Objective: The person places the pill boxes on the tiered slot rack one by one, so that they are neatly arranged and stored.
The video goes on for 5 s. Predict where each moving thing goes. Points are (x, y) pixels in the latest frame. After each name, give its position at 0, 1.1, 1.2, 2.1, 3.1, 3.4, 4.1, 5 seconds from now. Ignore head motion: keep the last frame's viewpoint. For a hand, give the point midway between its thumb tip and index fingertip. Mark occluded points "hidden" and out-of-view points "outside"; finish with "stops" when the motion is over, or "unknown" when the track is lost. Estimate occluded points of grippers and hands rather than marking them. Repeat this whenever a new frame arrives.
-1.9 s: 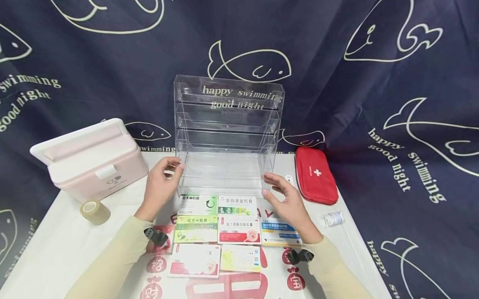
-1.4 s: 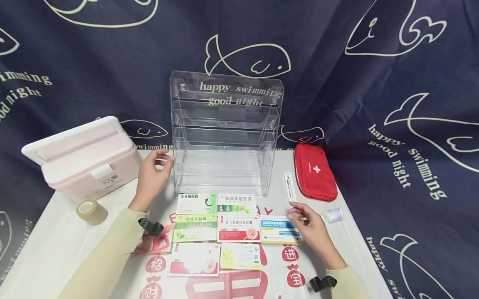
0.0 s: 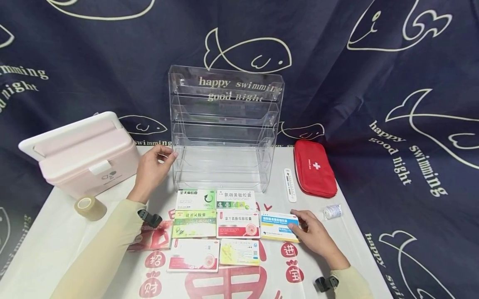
blue, white and orange pill box: (280, 227) (281, 215) (281, 214) (280, 203) (233, 103) (221, 74) (199, 72) (196, 77)
right hand: (295, 220) (298, 220) (299, 221) (300, 209) (255, 95) (242, 64) (219, 61) (215, 67)

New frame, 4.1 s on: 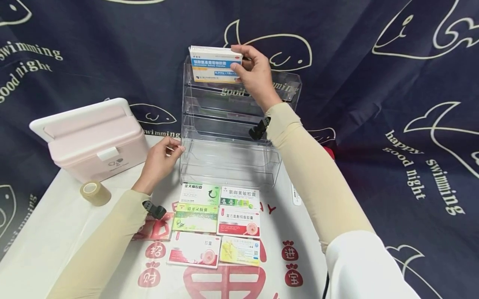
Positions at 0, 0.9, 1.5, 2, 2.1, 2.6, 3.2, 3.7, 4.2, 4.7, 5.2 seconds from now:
red and white pill box: (239, 222) (239, 222) (239, 222) (239, 222) (239, 222) (239, 222) (240, 222) (252, 225) (252, 225) (253, 220) (252, 219)
right hand: (236, 55) (231, 62) (235, 66) (254, 118) (259, 133) (256, 213) (253, 223) (265, 224) (268, 223) (271, 219) (270, 215)

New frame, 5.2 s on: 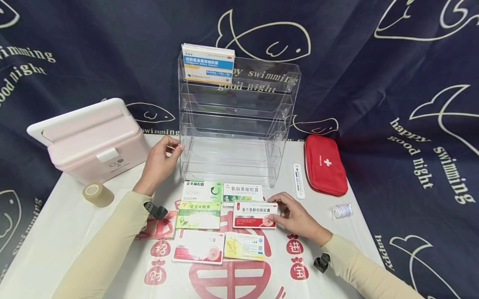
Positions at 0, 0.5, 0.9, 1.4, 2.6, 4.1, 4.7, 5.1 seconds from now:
red and white pill box: (255, 215) (256, 210) (256, 210) (256, 209) (252, 193) (275, 51) (271, 63) (270, 70)
right hand: (273, 211) (274, 209) (275, 212) (274, 210) (271, 193) (296, 44) (292, 56) (289, 61)

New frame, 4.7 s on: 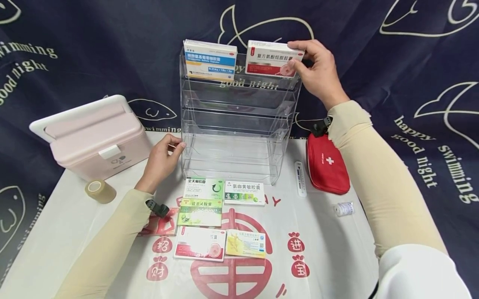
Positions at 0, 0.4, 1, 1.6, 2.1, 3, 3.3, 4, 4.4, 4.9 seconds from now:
red and white pill box: (274, 60) (273, 67) stops
right hand: (295, 52) (292, 58) (293, 60) (295, 59) (295, 68) (285, 102) (274, 146) (257, 192) (258, 200) (259, 206)

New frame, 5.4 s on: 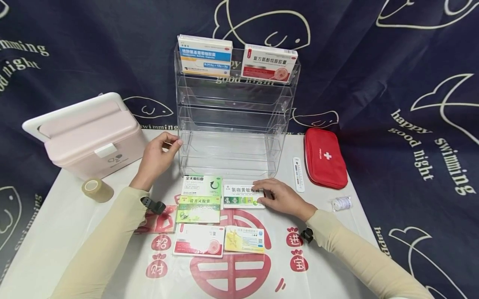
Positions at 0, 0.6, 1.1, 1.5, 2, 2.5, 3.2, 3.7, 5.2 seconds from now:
white pill box with green picture band: (244, 195) (244, 196) (245, 193) (245, 192) (246, 191) (248, 189) (248, 191) (247, 186) (222, 81)
right hand: (260, 196) (261, 193) (262, 191) (262, 192) (264, 188) (264, 189) (263, 190) (263, 187) (240, 78)

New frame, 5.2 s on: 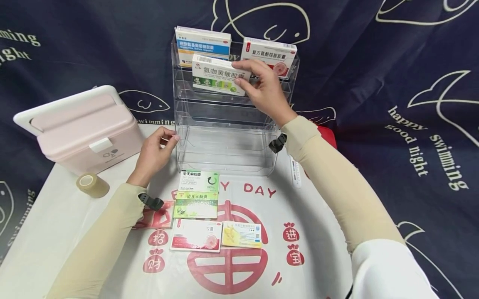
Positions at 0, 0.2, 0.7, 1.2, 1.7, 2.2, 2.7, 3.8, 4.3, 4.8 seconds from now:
white pill box with green picture band: (221, 76) (217, 74) (206, 82) stops
yellow and white pill box: (242, 234) (242, 234) (242, 234) (242, 234) (242, 234) (242, 234) (242, 234) (242, 234) (242, 233) (244, 212)
right hand: (238, 72) (232, 70) (222, 75) (217, 79) (218, 80) (218, 82) (223, 84) (238, 182) (243, 228) (244, 207)

